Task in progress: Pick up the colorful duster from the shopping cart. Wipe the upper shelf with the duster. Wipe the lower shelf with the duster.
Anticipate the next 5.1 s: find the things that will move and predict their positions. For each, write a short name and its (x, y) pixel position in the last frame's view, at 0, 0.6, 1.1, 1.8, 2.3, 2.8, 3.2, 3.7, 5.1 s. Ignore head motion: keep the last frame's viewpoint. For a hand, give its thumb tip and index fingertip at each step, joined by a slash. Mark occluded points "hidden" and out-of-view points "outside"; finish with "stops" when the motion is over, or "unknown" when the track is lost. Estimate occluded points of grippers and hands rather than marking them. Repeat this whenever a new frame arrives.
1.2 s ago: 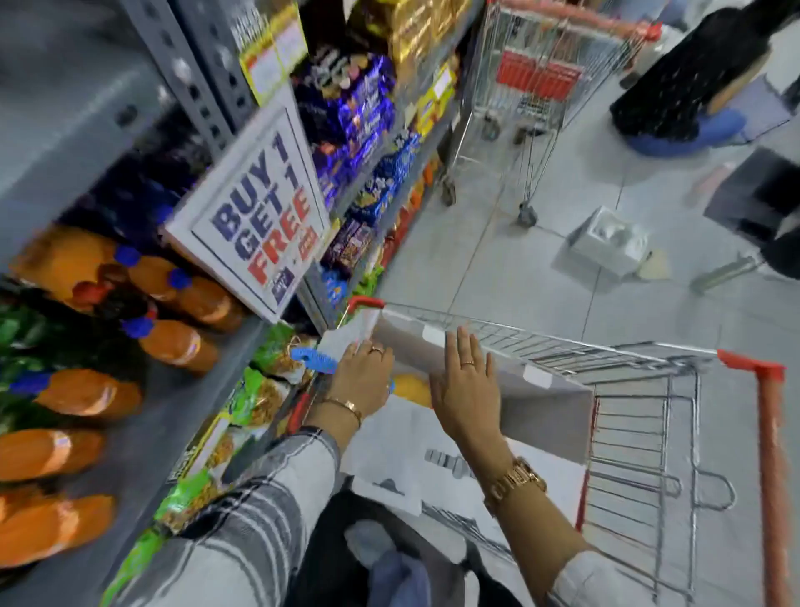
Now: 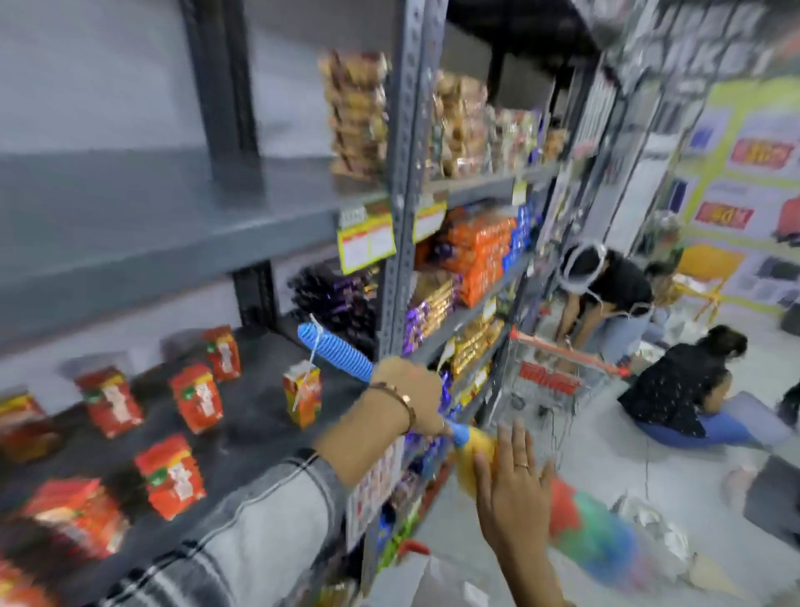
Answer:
rainbow duster with blue handle: (472, 454) (87, 114) outside outside hidden hidden hidden hidden hidden
left hand: (462, 423)/(415, 407) outside outside unknown
right hand: (482, 442)/(496, 431) (135, 208)/(204, 139) outside outside unknown

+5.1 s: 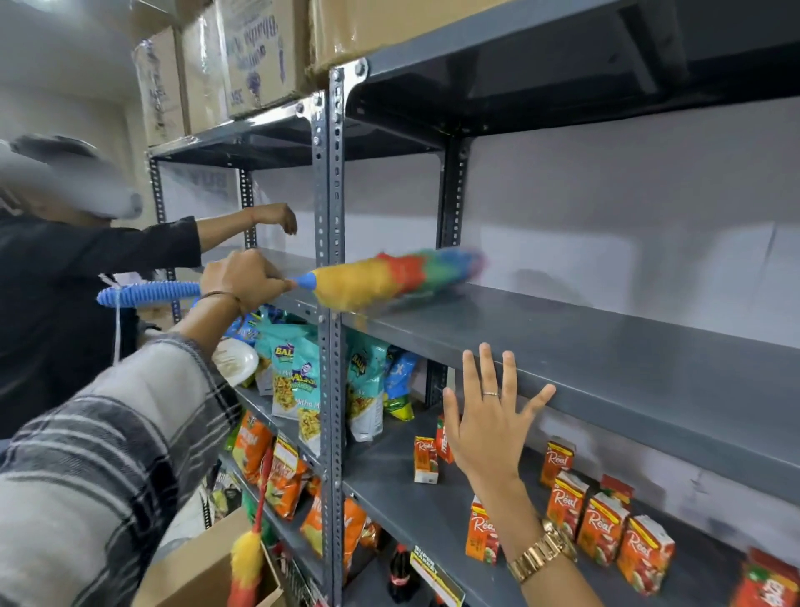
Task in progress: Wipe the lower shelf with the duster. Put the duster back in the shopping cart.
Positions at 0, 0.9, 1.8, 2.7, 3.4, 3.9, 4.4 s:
rainbow duster with blue handle: (334, 285) (519, 343) outside outside outside hidden hidden
left hand: (292, 284)/(272, 291) (465, 313)/(448, 319) outside/(767, 341) outside outside unknown
right hand: (454, 386)/(475, 355) (567, 394)/(605, 357) outside outside unknown

